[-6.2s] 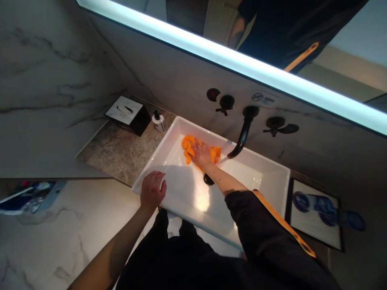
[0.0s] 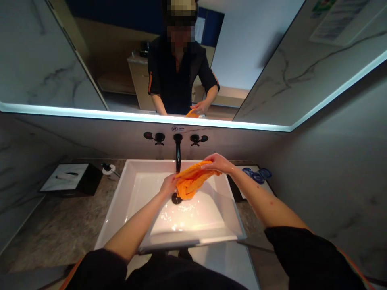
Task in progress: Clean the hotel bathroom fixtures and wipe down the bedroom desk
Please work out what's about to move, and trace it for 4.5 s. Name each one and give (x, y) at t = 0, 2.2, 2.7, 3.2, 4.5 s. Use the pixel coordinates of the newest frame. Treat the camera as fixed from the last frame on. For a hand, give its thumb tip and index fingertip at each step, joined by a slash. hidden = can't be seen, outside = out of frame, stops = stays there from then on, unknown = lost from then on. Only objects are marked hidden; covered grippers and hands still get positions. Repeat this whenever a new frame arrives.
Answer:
orange cleaning cloth: (193, 180) (176, 181) (175, 180) (184, 179) (174, 198)
left hand: (180, 178)/(183, 178) (163, 170)/(164, 172) (179, 173)/(180, 174) (162, 174)/(164, 174) (162, 188)/(155, 181)
right hand: (199, 168)/(201, 170) (174, 175)/(173, 176) (189, 172)/(188, 175) (203, 165)/(201, 166) (188, 187)/(192, 179)

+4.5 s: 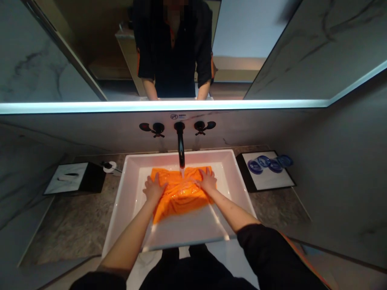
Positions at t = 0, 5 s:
orange cleaning cloth: (181, 192) (176, 180)
right hand: (196, 180)/(199, 171) (167, 181)/(167, 177)

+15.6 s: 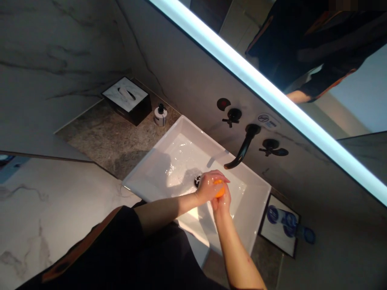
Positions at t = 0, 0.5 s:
left hand: (221, 183)/(225, 179) (226, 222)/(221, 230)
right hand: (222, 181)/(219, 183) (203, 180)/(204, 181)

